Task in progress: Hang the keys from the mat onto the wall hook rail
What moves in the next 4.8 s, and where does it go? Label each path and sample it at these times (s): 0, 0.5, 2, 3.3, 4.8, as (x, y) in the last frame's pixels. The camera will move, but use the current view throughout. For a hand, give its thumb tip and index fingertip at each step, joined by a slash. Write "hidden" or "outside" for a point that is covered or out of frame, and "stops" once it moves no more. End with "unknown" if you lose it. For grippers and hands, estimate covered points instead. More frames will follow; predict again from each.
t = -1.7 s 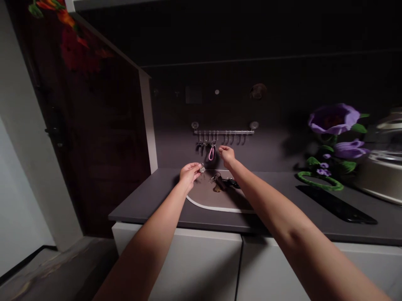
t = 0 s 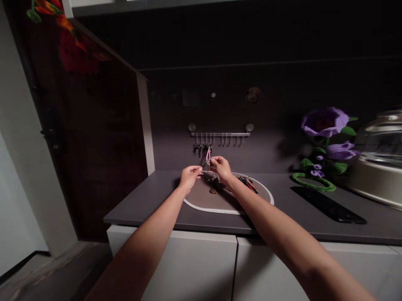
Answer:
small silver key bunch: (207, 164) (214, 149) stops
keys with tan strap: (212, 187) (212, 187) (212, 187) (212, 187) (209, 177)
left hand: (204, 168)/(202, 168) (205, 169)/(203, 169) (203, 171)/(200, 170) (214, 175)/(216, 175) (204, 162)/(205, 164)
right hand: (210, 158)/(212, 160) (216, 144)/(218, 145) (214, 149)/(216, 148) (221, 171)/(218, 167) (218, 173)/(215, 172)

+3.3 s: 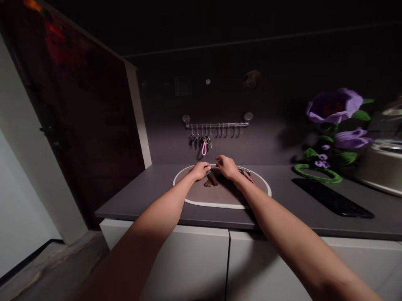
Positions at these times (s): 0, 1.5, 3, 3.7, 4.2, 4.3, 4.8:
keys with tan strap: (208, 181) (203, 170) (209, 163) (216, 148) (214, 145) (215, 145) (217, 147)
left hand: (211, 167)/(213, 168) (199, 155)/(201, 156) (211, 151)/(212, 152) (210, 152)/(209, 154) stops
right hand: (218, 163)/(215, 159) (214, 165)/(211, 165) (213, 154)/(214, 157) (220, 136)/(222, 139) (219, 133)/(221, 135) (220, 134)/(221, 134) (220, 138)/(222, 140)

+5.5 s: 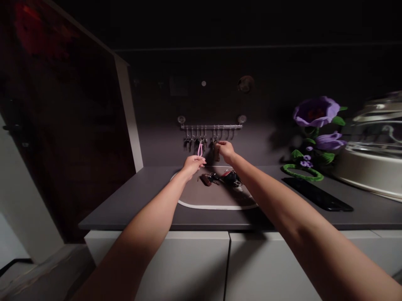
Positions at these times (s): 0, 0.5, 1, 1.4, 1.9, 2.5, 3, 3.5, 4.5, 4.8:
keys with brown leather fob: (209, 179) (209, 179) (206, 179) (205, 180) (206, 175) (209, 168) (209, 169) (208, 168) (211, 168) (212, 168)
left hand: (206, 160)/(206, 161) (208, 170)/(209, 170) unknown
right hand: (214, 145)/(216, 144) (216, 159)/(215, 156) (215, 168)/(212, 168) (215, 168)/(212, 168) (215, 167)/(212, 165) (212, 165)/(211, 164) (214, 163)/(214, 164) (217, 159)/(217, 160) stops

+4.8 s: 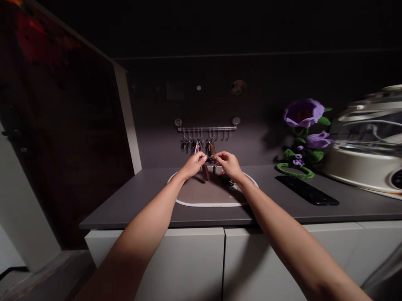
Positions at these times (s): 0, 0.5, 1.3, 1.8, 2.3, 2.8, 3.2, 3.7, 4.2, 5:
keys with brown leather fob: (208, 167) (211, 168) (217, 149) (216, 146) (216, 146) (216, 147) (214, 148) stops
left hand: (207, 157)/(207, 160) (210, 163)/(209, 166) (207, 163)/(208, 164) (206, 163)/(207, 165) (205, 163)/(207, 165) (205, 163)/(206, 165) (205, 164)/(207, 165) (210, 169)/(211, 169) (223, 173)/(224, 172) (237, 185)/(236, 182)
right hand: (214, 157)/(215, 158) (215, 156)/(212, 153) (218, 136)/(218, 134) (217, 132)/(217, 131) (218, 133)/(217, 132) (218, 136)/(216, 135) (217, 138)/(216, 137) (221, 143)/(221, 143) (229, 156)/(228, 158) (239, 170)/(238, 172)

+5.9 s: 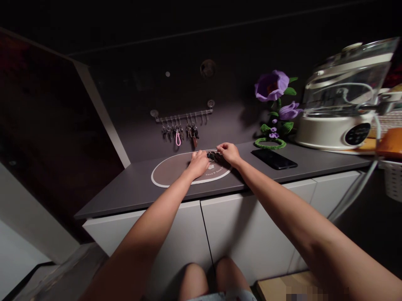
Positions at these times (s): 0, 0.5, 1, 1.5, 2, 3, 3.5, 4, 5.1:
keys with black and red heads: (215, 157) (215, 157) (215, 157) (215, 157) (203, 157) (204, 154) (209, 146) (205, 137) (200, 132)
keys with dark green fob: (210, 157) (207, 159) (203, 158) (198, 159) stops
left hand: (209, 162)/(207, 166) (203, 155)/(203, 159) (196, 148)/(199, 153) (191, 143)/(195, 146) (186, 142)/(189, 144) (189, 142)/(191, 144) (189, 145)/(193, 147) (198, 149)/(201, 150) (193, 148)/(197, 150)
right hand: (217, 147)/(217, 150) (217, 147)/(217, 150) (213, 149)/(213, 151) (211, 149)/(211, 151) (206, 150)/(205, 150) (204, 146)/(203, 147) (210, 137)/(211, 139) (204, 125)/(206, 128) unknown

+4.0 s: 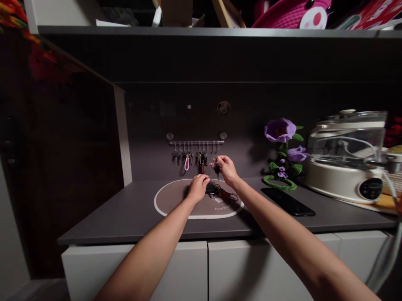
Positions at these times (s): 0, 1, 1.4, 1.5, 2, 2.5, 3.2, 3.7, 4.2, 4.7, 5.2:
keys with black and red heads: (217, 167) (210, 160) (208, 159) (208, 158) (210, 159) (207, 162) stops
keys with dark green fob: (212, 190) (212, 190) (212, 190) (212, 190) (212, 190) (212, 190) (212, 190) (215, 192) (212, 187) (212, 184) (207, 182)
left hand: (208, 179)/(210, 180) (202, 176)/(205, 179) (201, 177)/(204, 179) (201, 176)/(204, 179) (201, 178)/(204, 180) (207, 182)/(208, 183) (211, 192)/(210, 186) (208, 186)/(209, 184) (205, 178)/(207, 178) (205, 175)/(206, 175) (199, 170)/(200, 174)

